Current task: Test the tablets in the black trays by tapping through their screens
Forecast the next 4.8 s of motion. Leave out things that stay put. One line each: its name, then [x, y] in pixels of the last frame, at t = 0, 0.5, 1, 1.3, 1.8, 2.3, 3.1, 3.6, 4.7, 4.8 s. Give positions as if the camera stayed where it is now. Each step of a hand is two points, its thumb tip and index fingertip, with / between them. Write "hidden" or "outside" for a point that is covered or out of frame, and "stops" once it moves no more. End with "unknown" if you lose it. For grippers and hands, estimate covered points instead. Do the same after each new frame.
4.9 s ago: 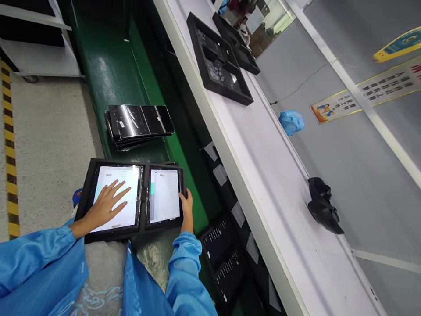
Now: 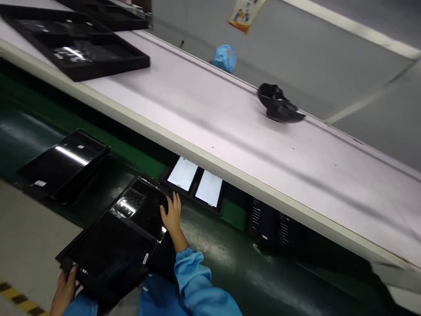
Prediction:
black tray holding two tablets: [120, 237] [120, 236] [123, 235] [123, 234] [123, 233] [122, 234] [122, 233] [125, 229] [124, 233] [124, 232]
right hand: [162, 207]/[165, 196] [139, 187]/[142, 178] [139, 187]/[144, 179] [160, 200]/[165, 195] [160, 214]/[170, 201] [153, 231]/[156, 214] [151, 237]/[154, 218] [152, 225]/[155, 214] [128, 202]/[126, 194] [135, 206]/[133, 199]

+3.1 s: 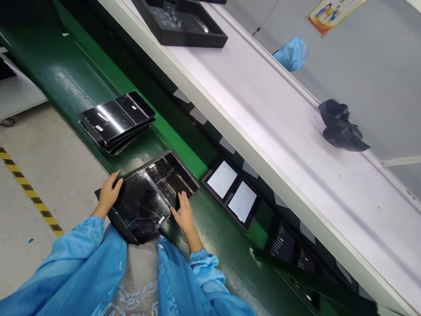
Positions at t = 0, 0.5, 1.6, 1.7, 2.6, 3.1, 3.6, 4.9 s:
left hand: [122, 181]/[122, 173] [107, 228]/[106, 214] [97, 208]/[96, 197] [100, 213]/[97, 202] unknown
right hand: [171, 207]/[177, 193] [176, 198]/[179, 190] [161, 172]/[160, 164] [166, 177]/[165, 170] unknown

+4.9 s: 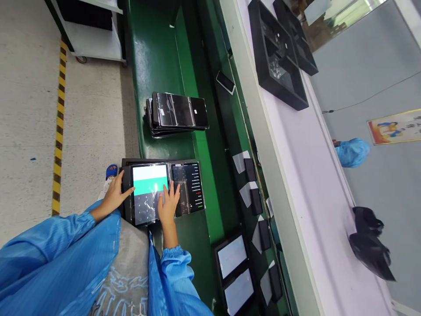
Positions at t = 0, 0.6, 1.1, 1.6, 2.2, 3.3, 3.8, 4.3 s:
left hand: [134, 187]/[123, 170] [133, 185]/[124, 170] [141, 190]/[125, 172] [142, 195]/[127, 175] [135, 192]/[126, 174] [130, 180]/[121, 166] [131, 172]/[129, 164] [129, 168]/[132, 166]
right hand: [162, 195]/[163, 185] [161, 192]/[159, 183] [167, 193]/[165, 185] [168, 197]/[168, 190] [160, 192]/[159, 183] [181, 200]/[190, 194] [195, 218]/[202, 217] [193, 219]/[188, 214]

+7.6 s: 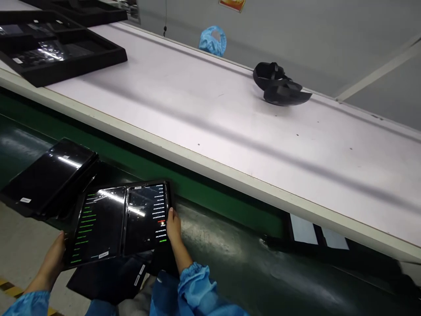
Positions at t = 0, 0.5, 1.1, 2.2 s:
black tray holding two tablets: [122, 222] [184, 200] [214, 195] [214, 195]
right hand: [170, 209]/[166, 212] [229, 208]/[213, 208] [248, 224]/[238, 222] [164, 223]/[174, 216]

